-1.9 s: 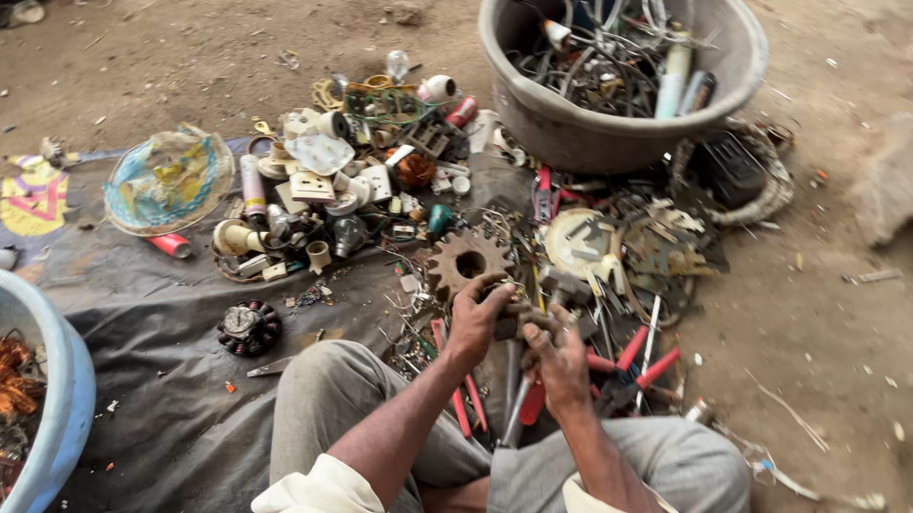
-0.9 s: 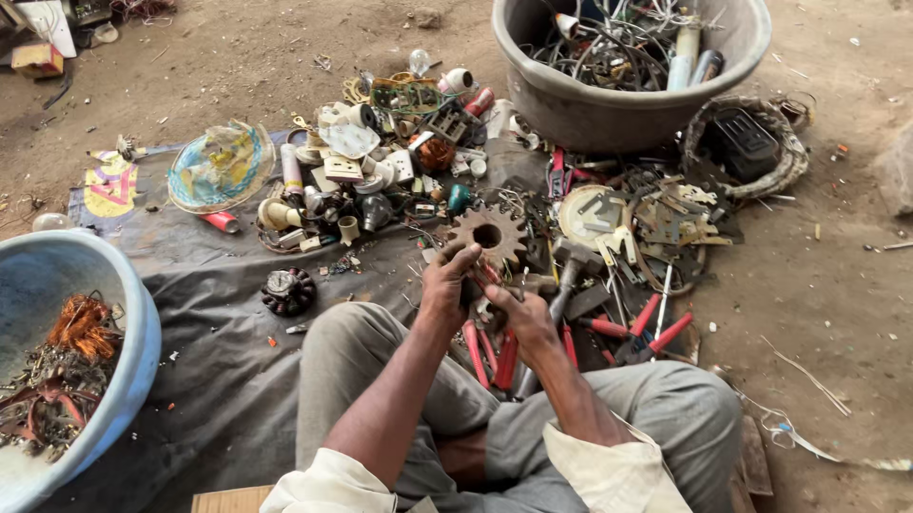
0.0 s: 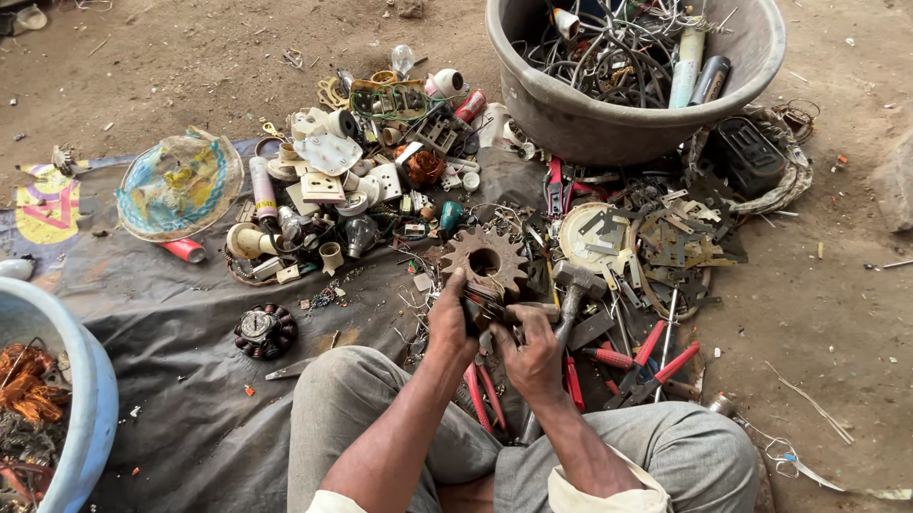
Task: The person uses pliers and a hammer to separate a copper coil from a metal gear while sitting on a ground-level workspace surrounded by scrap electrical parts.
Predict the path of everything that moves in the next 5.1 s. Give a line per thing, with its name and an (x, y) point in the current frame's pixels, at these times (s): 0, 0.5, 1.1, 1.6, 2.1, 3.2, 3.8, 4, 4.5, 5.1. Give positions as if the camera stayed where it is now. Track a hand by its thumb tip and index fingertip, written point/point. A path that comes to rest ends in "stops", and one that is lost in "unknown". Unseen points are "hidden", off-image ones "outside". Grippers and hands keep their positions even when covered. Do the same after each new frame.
small transformer with copper coil: (484, 304) (468, 290) (487, 300) (481, 290) (488, 284) (480, 305) (487, 285) (493, 288) (495, 292) (506, 292)
red-handled screwdriver: hidden hidden hidden (553, 361) hidden hidden hidden hidden hidden (520, 364)
left hand: (459, 271)/(470, 276) (448, 254)/(453, 264) (468, 267)/(480, 277) (459, 257)/(477, 265) (478, 259)/(490, 266) (456, 284)/(477, 277) (464, 264)/(487, 259) (469, 269)/(492, 264) (476, 267)/(497, 272) (504, 286)/(496, 267)
right hand: (494, 327)/(511, 310) (551, 308)/(553, 308) (505, 303)/(508, 304) (545, 288)/(549, 292) (501, 309)/(500, 294) (500, 338)/(499, 314) (494, 322)/(498, 299) (508, 313)/(506, 298) (506, 319)/(508, 318) (506, 309)/(503, 294)

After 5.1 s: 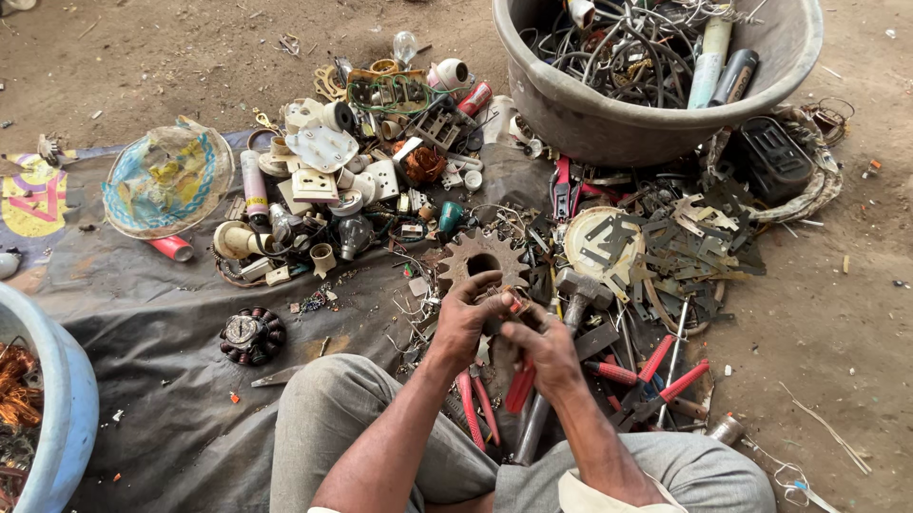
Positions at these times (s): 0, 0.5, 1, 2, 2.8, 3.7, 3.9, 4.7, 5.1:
small transformer with copper coil: (509, 306) (510, 310) (528, 305) (529, 302) (536, 317) (511, 292) (515, 296) (507, 281) (517, 282)
red-handled screwdriver: (521, 385) (523, 388) (555, 389) (533, 385) (549, 385) hidden hidden hidden hidden
left hand: (507, 301)/(499, 278) (496, 283)/(498, 293) (506, 306)/(507, 296) (511, 292)/(509, 285) (477, 251)/(496, 245) (489, 290)/(490, 274) (488, 296)/(489, 281) (468, 253)/(486, 264) (462, 249)/(486, 265)
right hand: (507, 326)/(506, 307) (539, 304)/(518, 321) (517, 320)/(528, 316) (517, 320)/(535, 296) (539, 319)/(550, 311) (500, 314)/(529, 265) (504, 306)/(534, 292) (502, 299)/(529, 297) (511, 298)/(538, 302)

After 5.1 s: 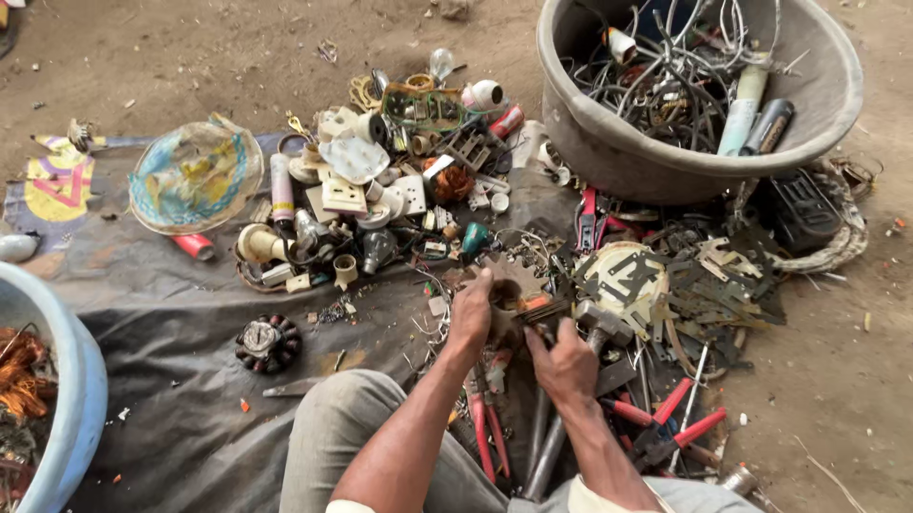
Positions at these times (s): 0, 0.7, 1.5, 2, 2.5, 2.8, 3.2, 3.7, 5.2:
small transformer with copper coil: (536, 306) (520, 321) (505, 317) (524, 332) (526, 330) (532, 335) (558, 335) (657, 332) (595, 329)
red-handled screwdriver: hidden hidden (608, 373) (556, 391) (563, 393) (566, 395) (572, 396) (658, 410) (617, 406)
left hand: (484, 269)/(505, 286) (513, 286)/(522, 296) (492, 282)/(509, 296) (517, 291)/(528, 316) (523, 290)/(530, 308) (515, 283)/(524, 299) (533, 311)/(537, 309) (543, 297)/(541, 286) (502, 290)/(507, 295)
right hand: (530, 323)/(556, 327) (533, 338)/(540, 330) (652, 314)/(643, 312) (553, 334)/(556, 335) (543, 339)/(550, 344) (563, 335)/(567, 343) (584, 325)/(571, 332) (680, 332)/(664, 339) (624, 340)/(617, 339)

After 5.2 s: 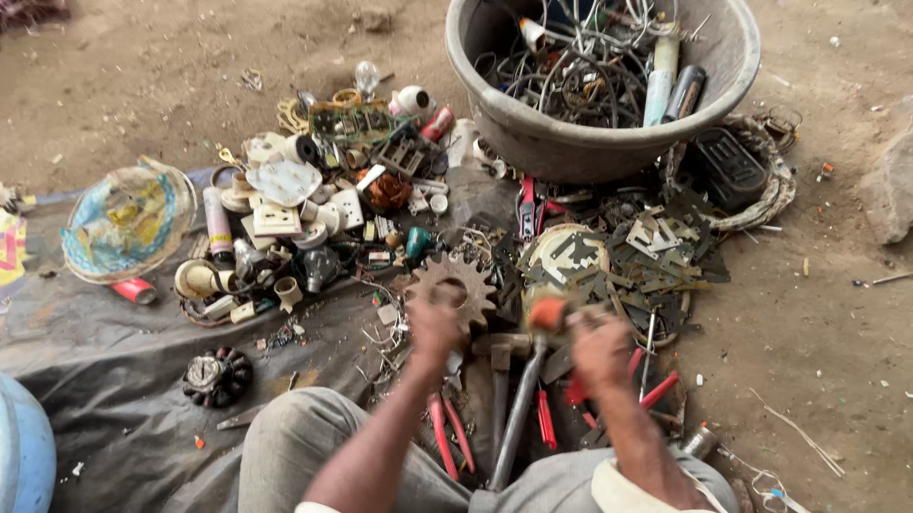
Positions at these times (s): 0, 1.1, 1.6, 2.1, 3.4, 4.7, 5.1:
small transformer with copper coil: (548, 313) (439, 292) (480, 359) (498, 339) (502, 329) (500, 333) (485, 333)
red-handled screwdriver: (578, 386) (553, 376) (553, 407) (552, 394) (516, 405) (560, 399) (552, 393)
left hand: (450, 289)/(457, 293) (404, 265)/(440, 257) (475, 288)/(508, 299) (489, 295)/(510, 318) (465, 298)/(501, 303) (511, 320)/(504, 294) (485, 307)/(499, 301)
right hand: (576, 321)/(570, 321) (594, 304)/(573, 317) (500, 358)/(499, 354) (531, 327)/(524, 330) (508, 333)/(506, 323) (529, 334)/(522, 320) (548, 330)/(540, 313)

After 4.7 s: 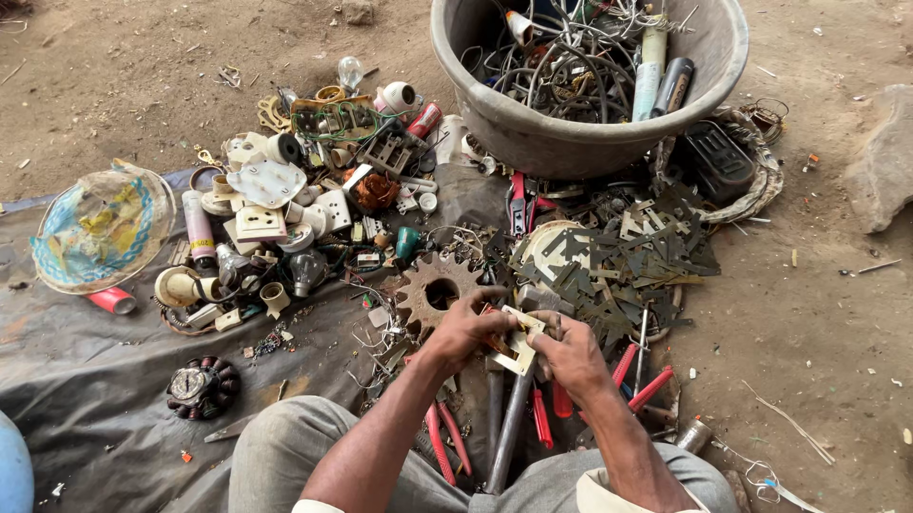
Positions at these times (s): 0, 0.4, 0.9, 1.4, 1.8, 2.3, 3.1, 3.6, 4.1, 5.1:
small transformer with copper coil: (499, 335) (484, 336) (470, 308) (460, 358) (477, 401) (446, 396) (439, 388) (456, 391) (403, 340) (456, 377)
red-handled screwdriver: (562, 399) (553, 395) (583, 412) stops
thin E-shaped metal plates: (519, 339) (532, 347) (655, 221) hidden hidden hidden hidden hidden hidden hidden
left hand: (510, 321)/(504, 295) (484, 309)/(498, 302) (445, 279)/(467, 290) (427, 326)/(443, 336) (449, 387)/(466, 380) (409, 336)/(451, 365) (408, 328)/(442, 363) (429, 336)/(452, 347) (376, 307)/(378, 319) (442, 339)/(450, 351)
right hand: (530, 335)/(522, 321) (549, 332)/(540, 313) (564, 323)/(565, 310) (459, 397)/(476, 332) (460, 408)/(467, 376) (482, 414)/(476, 399) (471, 418)/(464, 414) (521, 380)/(506, 377) (730, 477)/(702, 485) (532, 354)/(524, 355)

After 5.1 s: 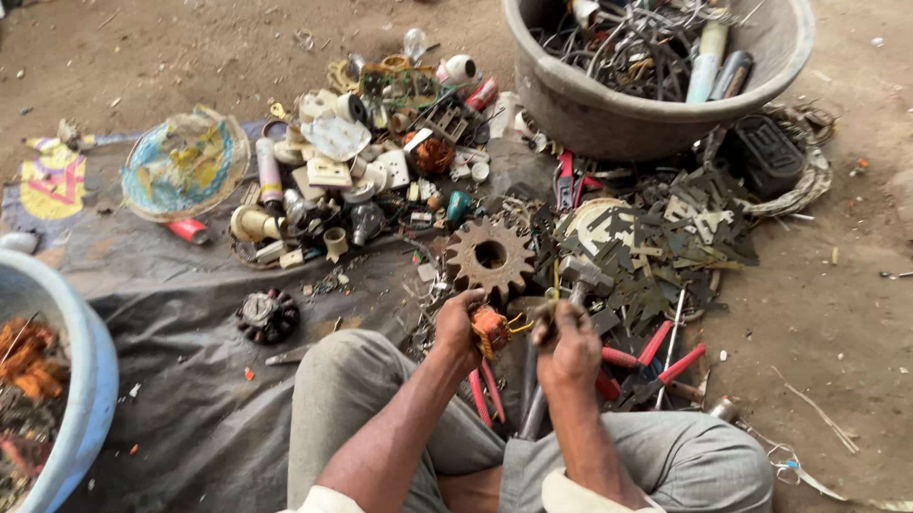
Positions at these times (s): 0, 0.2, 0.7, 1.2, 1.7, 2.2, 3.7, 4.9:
small transformer with copper coil: (489, 326) (487, 324) (503, 338) (457, 287) (448, 290) (439, 294) (458, 299) (460, 299)
red-handled pliers: (484, 385) (484, 385) (484, 385) (484, 385) (464, 359) (515, 363) (501, 353) (512, 353)
left hand: (479, 292)/(485, 302) (476, 285)/(485, 292) (506, 301)/(508, 309) (436, 248)/(441, 261) (434, 253)/(445, 260) (432, 250)/(437, 255) (453, 263)/(462, 265) (453, 262)/(459, 263)
right hand: (564, 307)/(556, 307) (529, 329)/(524, 310) (528, 321)/(519, 320) (530, 329)/(524, 318) (458, 387)/(479, 386) (538, 405)/(531, 381) (484, 375)/(509, 372) (506, 389)/(502, 357)

